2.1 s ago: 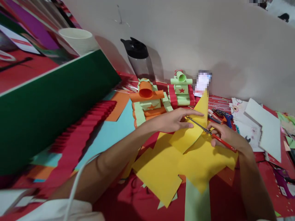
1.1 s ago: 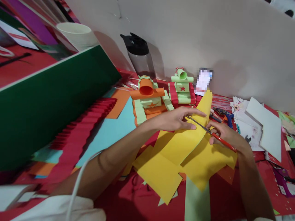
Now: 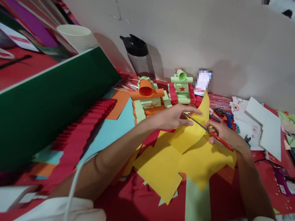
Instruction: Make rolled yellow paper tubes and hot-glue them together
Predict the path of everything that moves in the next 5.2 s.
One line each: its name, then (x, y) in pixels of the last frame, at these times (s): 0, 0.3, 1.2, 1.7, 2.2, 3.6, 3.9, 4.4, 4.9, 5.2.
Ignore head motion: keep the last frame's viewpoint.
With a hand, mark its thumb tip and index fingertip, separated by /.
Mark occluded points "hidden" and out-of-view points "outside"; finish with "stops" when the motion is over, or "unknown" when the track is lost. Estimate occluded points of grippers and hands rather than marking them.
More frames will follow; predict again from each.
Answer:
red-handled scissors: (209, 131) (209, 131) (221, 143) (214, 137) stops
yellow rectangular paper sheet: (193, 129) (191, 130) (217, 170) (226, 152) (234, 149) (243, 163) stops
wide yellow paper strip: hidden hidden hidden (192, 167) (111, 137) (102, 180) stops
yellow square paper sheet: (168, 149) (168, 149) (168, 149) (168, 149) (168, 149) (166, 155) (180, 154) (169, 161) stops
left hand: (195, 123)/(202, 115) (195, 123)/(201, 114) (188, 130)/(191, 129) (187, 132)/(199, 126) (148, 135)/(164, 130) (165, 132)/(162, 134) (175, 138)/(168, 138) (174, 142)/(175, 136) (187, 134)/(192, 129) (190, 130)/(194, 126)
right hand: (203, 142)/(207, 133) (203, 138)/(207, 132) (217, 141)/(217, 126) (224, 133)/(223, 121) (238, 137)/(239, 126) (209, 144)/(207, 134) (200, 143)/(199, 134) (206, 127)/(201, 123) (205, 122)/(200, 116) (211, 126)/(208, 123)

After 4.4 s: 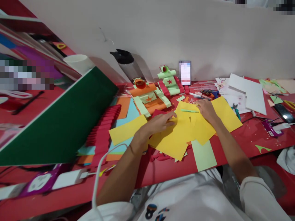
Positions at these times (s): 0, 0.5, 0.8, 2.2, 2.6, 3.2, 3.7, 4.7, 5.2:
yellow square paper sheet: (174, 136) (174, 135) (174, 135) (174, 135) (174, 135) (174, 135) (160, 136) (174, 120) (176, 125)
small light green paper strip: (189, 111) (189, 111) (192, 110) (186, 115) (178, 110) (186, 115) (190, 112) hidden hidden
left hand: (174, 122)/(174, 119) (183, 114)/(187, 111) (186, 112)/(189, 109) (184, 114)/(183, 114) (178, 105)/(179, 100) (188, 113)/(191, 106) (171, 124)/(173, 116) (169, 111)/(165, 112) unknown
right hand: (198, 106)/(193, 104) (197, 103)/(191, 100) (202, 104)/(199, 103) (187, 119)/(187, 118) (184, 117)/(185, 117) (183, 119)/(183, 121) (188, 116)/(187, 113) (191, 115)/(188, 110) (191, 116)/(188, 106)

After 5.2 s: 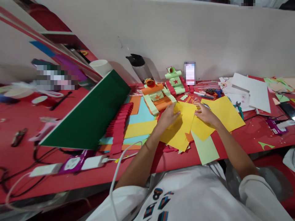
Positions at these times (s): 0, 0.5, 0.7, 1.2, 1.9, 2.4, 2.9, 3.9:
yellow square paper sheet: (181, 122) (184, 107) (186, 104) (185, 110) (186, 111) (184, 111) (186, 109) (194, 103)
right hand: (195, 113)/(192, 104) (195, 107)/(198, 94) (196, 105)/(196, 102) (190, 109)/(191, 104) (192, 105)/(194, 100) (188, 109)/(190, 107) (189, 108)/(191, 106) (201, 99)/(202, 97)

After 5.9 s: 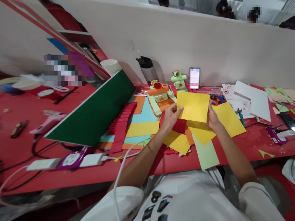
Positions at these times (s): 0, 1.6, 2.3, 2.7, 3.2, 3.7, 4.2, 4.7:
yellow square paper sheet: (193, 107) (191, 110) (191, 115) (198, 110) (221, 91) (210, 99) (205, 107) (208, 103)
yellow paper offcut: (177, 142) (177, 142) (177, 142) (177, 142) (178, 143) (180, 131) (172, 134) (170, 137)
left hand: (184, 107)/(182, 109) (181, 106)/(177, 99) (180, 106)/(182, 104) (180, 123)/(181, 117) (172, 138)/(176, 136) (175, 127)/(176, 128) (175, 127)/(176, 127) (174, 128)/(173, 129)
right hand: (207, 102)/(196, 107) (203, 110)/(203, 109) (200, 112)/(203, 111) (207, 107)/(209, 108) (227, 97)/(230, 99) (219, 101)/(221, 102) (214, 104)/(217, 106) (217, 102)/(219, 105)

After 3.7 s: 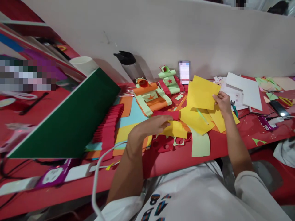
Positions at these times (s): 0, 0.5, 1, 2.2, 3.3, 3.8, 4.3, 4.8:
yellow square paper sheet: (203, 93) (199, 101) (201, 97) (224, 87) (189, 118) (185, 118) (186, 119) (188, 119)
yellow paper offcut: (174, 130) (165, 133) (163, 136) (189, 127) (180, 131) stops
left hand: (169, 126)/(170, 126) (168, 125)/(170, 125) (168, 127)/(166, 128) (188, 123)/(189, 122) (148, 145)/(146, 134) (140, 146)/(145, 140) (141, 142)/(144, 141) (143, 139)/(141, 144)
right hand: (212, 94)/(214, 96) (207, 98)/(211, 99) (210, 95)/(212, 98) (234, 90)/(236, 93) (197, 110)/(195, 102) (195, 108)/(193, 101) (195, 110)/(192, 106) (148, 137)/(146, 138)

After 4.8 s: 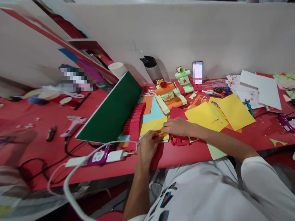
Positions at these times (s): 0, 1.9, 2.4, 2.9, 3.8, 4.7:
yellow square paper sheet: (201, 115) (201, 115) (201, 115) (201, 115) (201, 115) (201, 106)
large yellow paper sheet: (163, 136) (161, 135) (152, 142) (194, 107) (221, 81) (234, 87)
left hand: (162, 133)/(160, 137) (150, 139)/(158, 131) unknown
right hand: (166, 131)/(164, 132) (165, 131)/(162, 137) (172, 127)/(173, 126) (214, 84)/(217, 86) (230, 86)/(228, 86) (243, 87)/(245, 86)

